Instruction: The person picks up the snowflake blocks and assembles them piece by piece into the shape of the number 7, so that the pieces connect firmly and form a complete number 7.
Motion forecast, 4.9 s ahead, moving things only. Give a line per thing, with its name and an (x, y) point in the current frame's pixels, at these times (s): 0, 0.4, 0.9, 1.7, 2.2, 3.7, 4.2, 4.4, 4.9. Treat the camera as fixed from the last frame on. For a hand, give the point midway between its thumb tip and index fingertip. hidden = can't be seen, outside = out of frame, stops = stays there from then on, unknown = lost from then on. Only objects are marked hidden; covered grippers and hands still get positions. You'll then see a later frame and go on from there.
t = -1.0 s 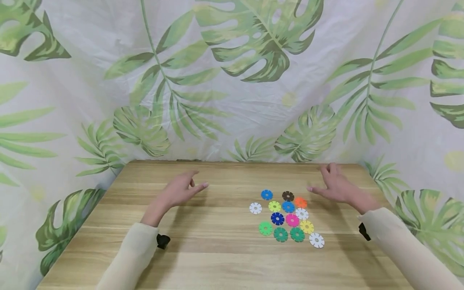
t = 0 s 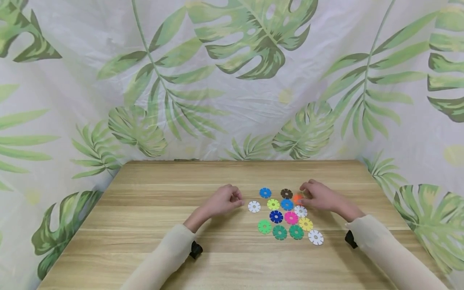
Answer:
white snowflake block: (254, 206) (254, 206) (255, 207) (254, 206) (254, 205) (250, 195) (252, 193) (253, 195) (252, 197)
orange snowflake block: (299, 200) (299, 199) (299, 198) (298, 197) (298, 196) (291, 195) (283, 193) (278, 192) (267, 195)
left hand: (234, 201) (244, 202) (248, 204) (248, 205) (247, 205) (239, 192) stops
right hand: (290, 195) (287, 197) (288, 198) (287, 198) (288, 197) (283, 193) (276, 192) (272, 191) (262, 194)

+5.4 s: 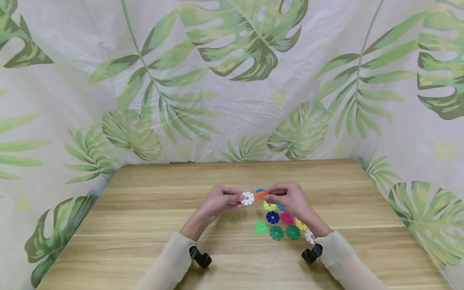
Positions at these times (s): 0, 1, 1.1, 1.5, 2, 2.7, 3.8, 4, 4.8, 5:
white snowflake block: (248, 198) (249, 201) (249, 201) (248, 203) (250, 200) (247, 202) (238, 202) stops
orange snowflake block: (261, 196) (260, 198) (260, 198) (256, 200) (258, 198) (256, 200) (246, 199) stops
left hand: (236, 196) (238, 199) (238, 199) (238, 200) (239, 196) (236, 199) (226, 199) stops
right hand: (255, 195) (253, 199) (253, 199) (251, 201) (253, 200) (255, 201) (288, 206) (288, 209) stops

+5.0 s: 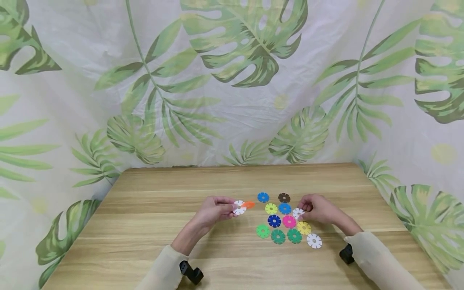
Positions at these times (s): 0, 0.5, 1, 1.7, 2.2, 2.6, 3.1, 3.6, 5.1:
white snowflake block: (298, 214) (300, 212) (297, 208) (288, 205) (278, 204) (274, 202) (267, 205) (262, 206) (258, 209)
right hand: (289, 214) (292, 210) (289, 207) (283, 203) (273, 203) (269, 200) (262, 201) (257, 202) (252, 206)

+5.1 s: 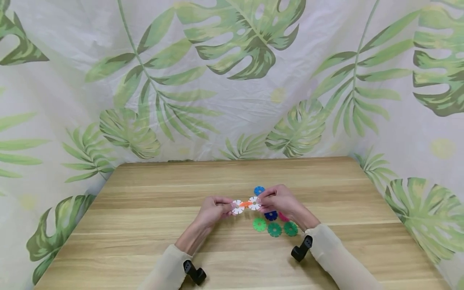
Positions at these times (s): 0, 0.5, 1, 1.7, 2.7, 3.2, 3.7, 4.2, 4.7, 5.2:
white snowflake block: (310, 234) (310, 234) (310, 234) (310, 234) (310, 234) (311, 235) (311, 235) (295, 211) (280, 198) (269, 197)
right hand: (249, 201) (251, 199) (252, 200) (276, 196) (298, 233) (300, 235) (300, 231) (287, 209) (274, 197) (263, 196)

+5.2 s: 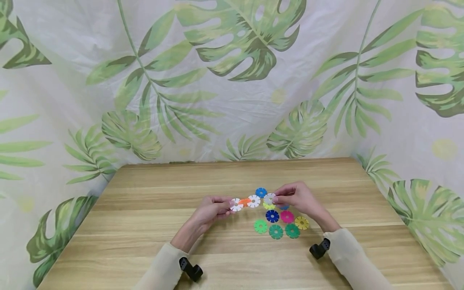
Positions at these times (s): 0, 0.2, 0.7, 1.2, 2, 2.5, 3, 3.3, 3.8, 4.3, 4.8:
white snowflake block: (270, 199) (268, 198) (267, 199) (265, 201) (262, 201) (262, 201) (261, 202) (261, 202) (262, 203) (257, 202) (255, 203)
right hand: (264, 197) (263, 197) (261, 198) (259, 200) (256, 201) (256, 202) (255, 203) (255, 203) (257, 204) (271, 211) (289, 221)

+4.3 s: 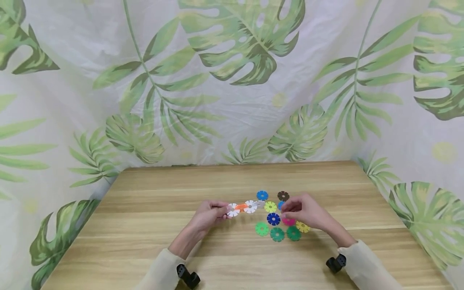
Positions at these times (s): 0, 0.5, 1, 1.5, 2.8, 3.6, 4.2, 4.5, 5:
yellow snowflake block: (303, 226) (303, 226) (304, 226) (304, 226) (282, 203) (270, 200) (265, 201) stops
right hand: (272, 213) (291, 223) (294, 226) (297, 226) (276, 200) (265, 198) (260, 199) stops

